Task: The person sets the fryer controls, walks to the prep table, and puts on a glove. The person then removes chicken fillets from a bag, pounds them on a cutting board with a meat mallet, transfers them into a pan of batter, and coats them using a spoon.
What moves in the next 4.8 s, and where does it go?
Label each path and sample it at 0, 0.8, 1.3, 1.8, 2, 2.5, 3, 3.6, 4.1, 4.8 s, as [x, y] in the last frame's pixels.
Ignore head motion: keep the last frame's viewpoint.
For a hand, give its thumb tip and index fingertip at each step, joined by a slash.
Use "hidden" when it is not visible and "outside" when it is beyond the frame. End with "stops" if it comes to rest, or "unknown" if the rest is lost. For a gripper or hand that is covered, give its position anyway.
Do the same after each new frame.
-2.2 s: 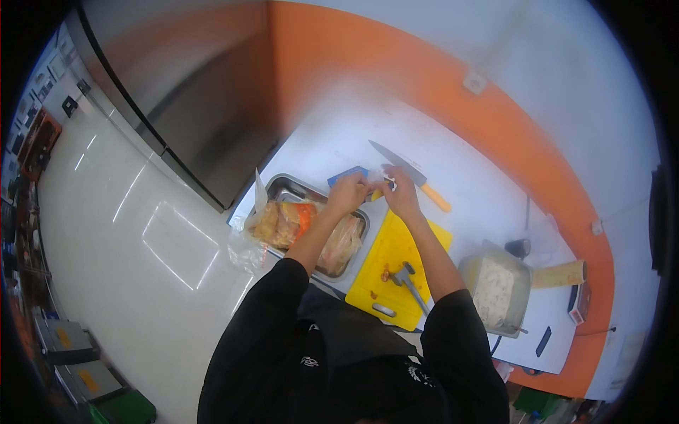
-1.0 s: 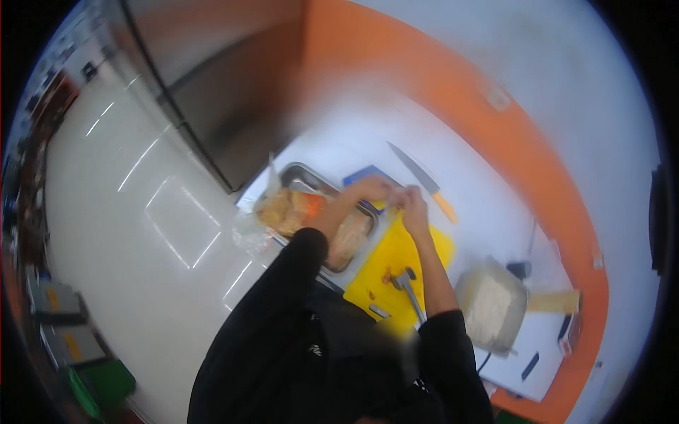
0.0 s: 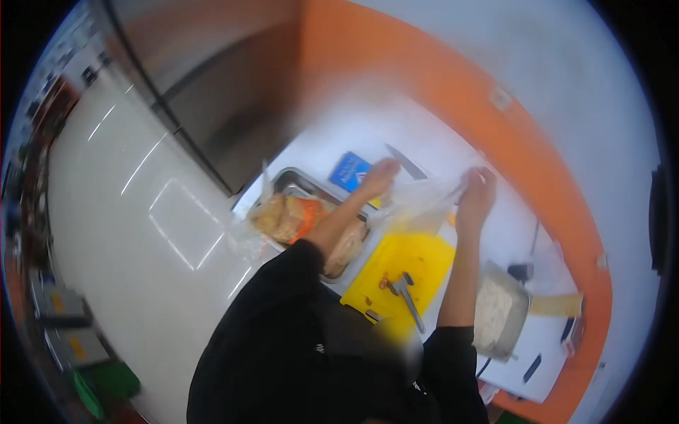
yellow-handled chef's knife: [417, 173] [417, 173] [417, 173] [417, 173] [417, 173] [417, 173] [417, 173] [417, 173] [427, 185] [423, 171]
left hand: [398, 171]/[397, 168] [363, 230]/[363, 221] [340, 249]/[340, 233] [370, 278]/[365, 270] [354, 265]/[351, 259] [321, 273]/[325, 263] [288, 238]/[299, 226] [283, 227]/[301, 218] [245, 195]/[234, 187] [261, 177]/[251, 176]
right hand: [472, 170]/[474, 168] [420, 230]/[412, 227] [384, 253]/[379, 248] [363, 278]/[377, 277] [377, 271]/[387, 273] [335, 270]/[337, 265] [308, 285]/[313, 283] [296, 324]/[295, 320] [444, 199]/[449, 187] [430, 198]/[432, 193]

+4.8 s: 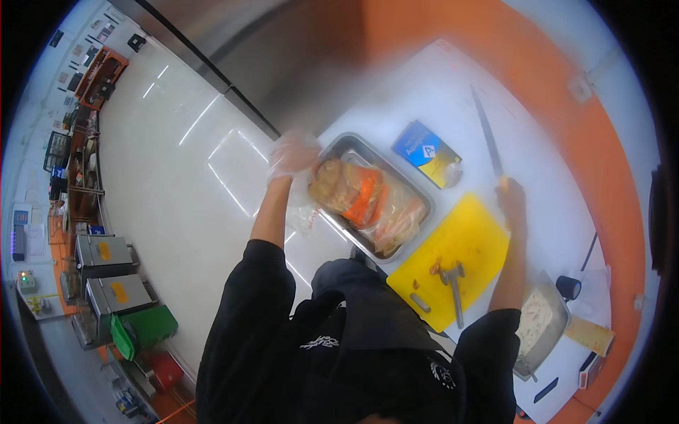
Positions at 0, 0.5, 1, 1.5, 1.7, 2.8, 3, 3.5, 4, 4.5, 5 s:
yellow-handled chef's knife: [494, 157] [416, 201] [399, 203] [378, 165] [372, 185] [325, 196] [316, 204] [420, 234] [450, 238] [480, 229] [504, 210]
clear and orange plastic bag of chicken: [345, 190] [357, 192] [362, 197] [350, 193] [351, 188] [349, 186] [346, 186] [355, 193] [347, 188] stops
left hand: [316, 143]/[305, 141] [354, 152]/[349, 145] [374, 162]/[366, 152] [359, 146]/[349, 151] [357, 143]/[349, 148] [296, 139]/[287, 137] [284, 135]/[283, 131] [346, 191]/[343, 174] [398, 210]/[384, 196] [306, 168]/[306, 158] [320, 166]/[321, 158]
right hand: [498, 188]/[500, 182] [418, 231]/[410, 226] [399, 231]/[391, 226] [373, 191]/[366, 194] [369, 205]/[362, 209] [324, 221]/[323, 223] [322, 228]/[321, 230] [412, 255]/[407, 250] [443, 275]/[437, 268] [471, 260]/[477, 252] [498, 235]/[509, 228]

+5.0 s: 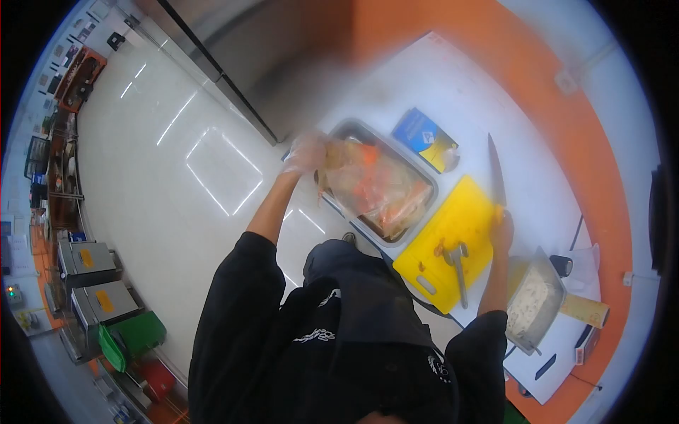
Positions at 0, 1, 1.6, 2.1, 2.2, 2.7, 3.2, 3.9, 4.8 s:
metal meat mallet: [458, 264] [458, 264] [458, 264] [458, 264] [458, 264] [458, 264] [458, 264] [458, 264] [488, 275]
raw chicken fillet: hidden hidden hidden hidden hidden hidden hidden [330, 147] [470, 240]
left hand: [328, 148]/[328, 142] [323, 138]/[319, 140] [329, 141]/[319, 138] [329, 145]/[319, 141] [326, 143]/[321, 143] [336, 151]/[335, 148] [351, 176]/[343, 160] [337, 137]/[330, 135] [469, 261]/[474, 251]
right hand: [494, 216]/[504, 209] [413, 299]/[414, 295] [408, 291]/[409, 287] [408, 289]/[408, 285] [408, 289]/[408, 285] [406, 290]/[407, 285] [406, 289]/[407, 285] [422, 301]/[423, 295] [478, 305]/[478, 297]

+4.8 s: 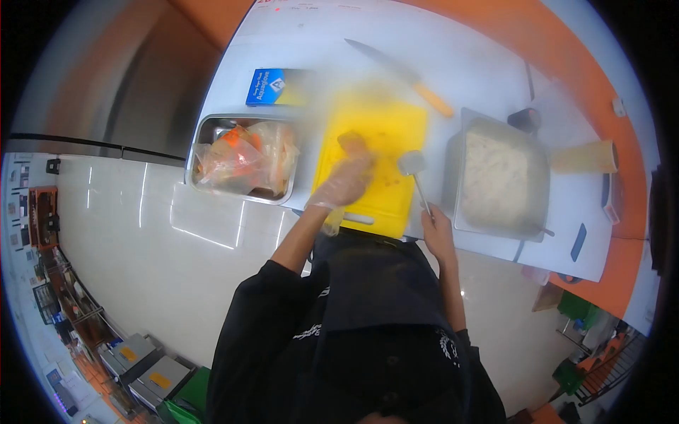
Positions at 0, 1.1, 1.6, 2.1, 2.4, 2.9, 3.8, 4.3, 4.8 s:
metal meat mallet: [415, 174] [423, 179] [424, 179] [423, 174] [394, 166] [410, 152] [402, 169] [395, 182] [389, 191]
raw chicken fillet: [354, 148] [366, 160] [362, 164] [380, 172] [382, 174] [381, 170] [379, 175] [376, 184] [376, 183]
left hand: [367, 170]/[368, 157] [364, 154]/[360, 153] [353, 140]/[354, 145] [384, 152]/[375, 140] [385, 170]/[372, 165] [387, 181]/[373, 189] [385, 187]/[371, 198] [372, 196]/[356, 182] [352, 195]/[349, 194]
right hand: [424, 213]/[423, 204] [428, 218]/[422, 214] [430, 218]/[424, 211] [436, 209]/[424, 219] [418, 197]/[412, 205] [424, 190]/[419, 201] [421, 207]/[412, 210] [419, 215]/[412, 222] [415, 221]/[407, 230]

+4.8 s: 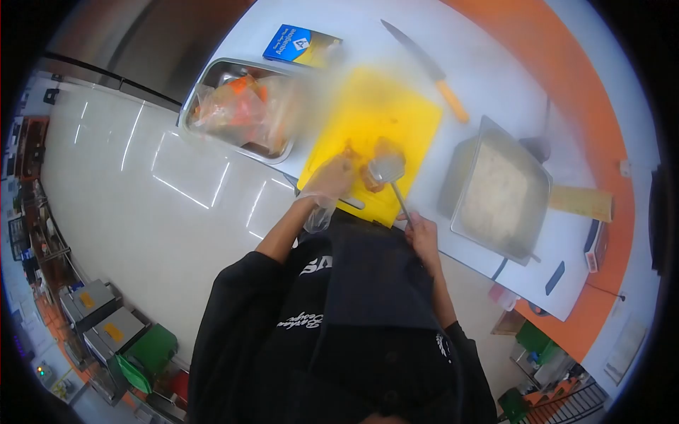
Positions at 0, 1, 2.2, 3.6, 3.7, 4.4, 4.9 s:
metal meat mallet: [390, 177] [405, 172] [429, 189] [404, 174] [403, 175] [405, 173] [411, 169]
clear and orange plastic bag of chicken: [232, 105] [232, 105] [232, 105] [240, 105] [239, 103] [237, 102] [248, 96]
raw chicken fillet: [381, 165] [376, 174] [434, 175] [482, 178] stops
raw chicken fillet: hidden hidden hidden hidden hidden [194, 109] [229, 96]
left hand: [353, 171]/[350, 170] [390, 146]/[389, 143] [467, 190]/[455, 169] [217, 108]/[213, 104] [219, 108]/[216, 104] [195, 103]/[193, 104] [256, 82]/[258, 72]
right hand: [410, 213]/[399, 221] [423, 208]/[411, 216] [433, 225]/[417, 228] [420, 211]/[409, 220] [419, 212]/[407, 221] [421, 210]/[408, 218] [424, 208]/[410, 215]

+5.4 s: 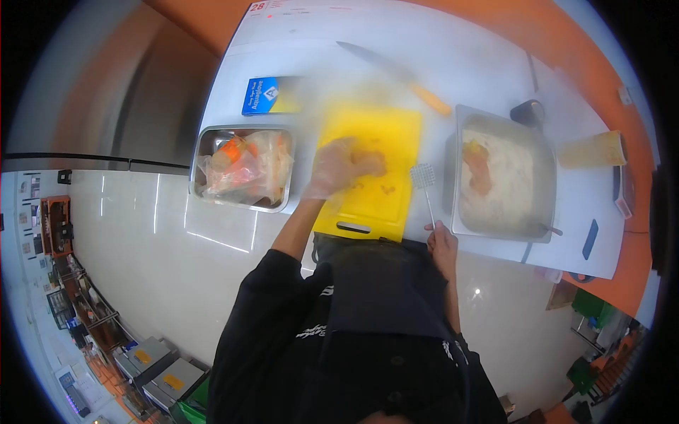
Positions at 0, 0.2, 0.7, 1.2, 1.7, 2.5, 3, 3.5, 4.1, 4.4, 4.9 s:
metal meat mallet: [425, 184] [420, 182] [418, 179] [419, 178] [397, 169] [375, 148] [366, 157] [375, 165] [396, 186] [404, 191] [417, 211]
raw chicken fillet: [368, 163] [370, 162] [364, 165] [379, 170] [368, 161] [368, 162] [368, 162] [368, 162] [373, 161] [385, 166] [504, 177]
left hand: [367, 157]/[355, 149] [376, 164]/[367, 160] [369, 162]/[357, 165] [389, 161]/[388, 165] [364, 154]/[359, 145] [338, 145]/[337, 144] [335, 145]/[335, 147] [341, 151]/[337, 140] [373, 161]/[357, 152] [382, 169]/[365, 163] [497, 191]/[488, 167]
right hand: [438, 222]/[426, 230] [435, 219]/[422, 228] [434, 217]/[421, 224] [435, 217]/[422, 224] [420, 207]/[410, 215] [402, 185]/[400, 194] [396, 186]/[396, 198] [404, 195]/[402, 207] [422, 216]/[420, 226] [427, 225]/[420, 237] [431, 228]/[421, 238]

